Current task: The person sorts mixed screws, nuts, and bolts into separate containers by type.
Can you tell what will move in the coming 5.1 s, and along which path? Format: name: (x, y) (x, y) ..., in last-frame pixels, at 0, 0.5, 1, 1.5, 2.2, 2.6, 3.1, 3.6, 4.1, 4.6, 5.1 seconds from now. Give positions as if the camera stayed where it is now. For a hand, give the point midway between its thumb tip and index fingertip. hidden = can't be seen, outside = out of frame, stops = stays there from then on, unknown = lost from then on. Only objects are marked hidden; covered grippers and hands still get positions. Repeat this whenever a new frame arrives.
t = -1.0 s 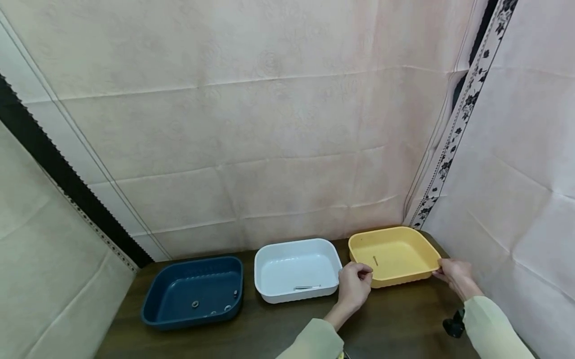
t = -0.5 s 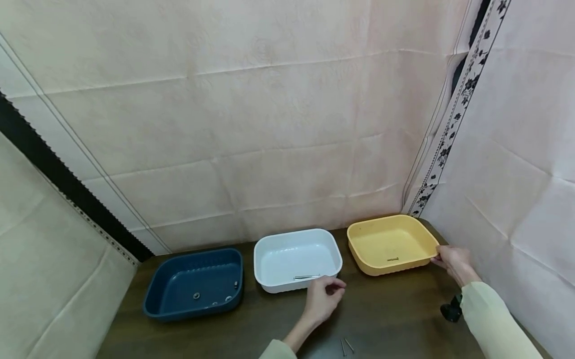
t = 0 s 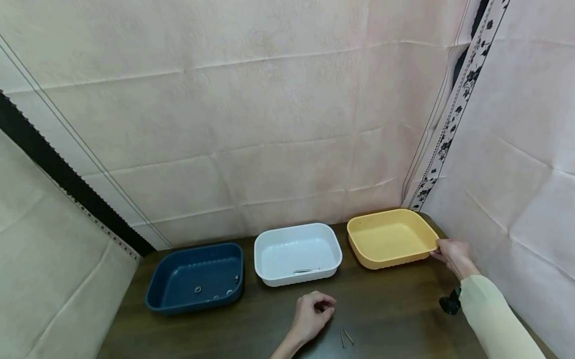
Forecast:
small metal screw: (342, 340) (342, 340) (342, 340) (342, 340) (340, 330) (333, 309) (339, 283) (354, 265) (365, 256) (369, 253) (374, 254)
left hand: (333, 307) (338, 327) (343, 338) (344, 339) (335, 330) (329, 312) (334, 285) (349, 268) (359, 259) (365, 254) (369, 255)

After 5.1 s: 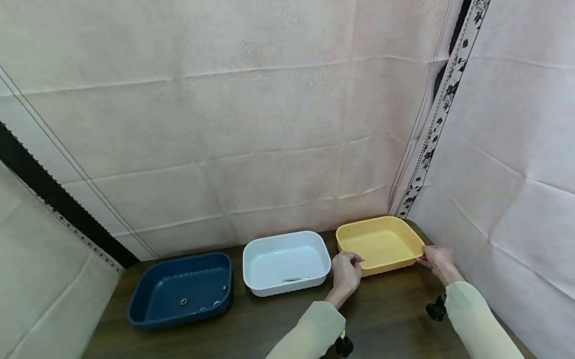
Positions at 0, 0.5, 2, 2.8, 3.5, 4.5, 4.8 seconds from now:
left hand: (358, 261) (359, 261) (332, 314) (338, 335) (345, 346) (347, 331) (350, 299)

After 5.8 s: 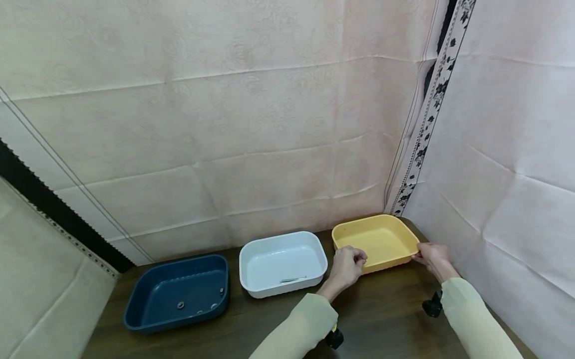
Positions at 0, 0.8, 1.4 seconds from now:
left hand: (363, 260) (363, 261) (351, 255)

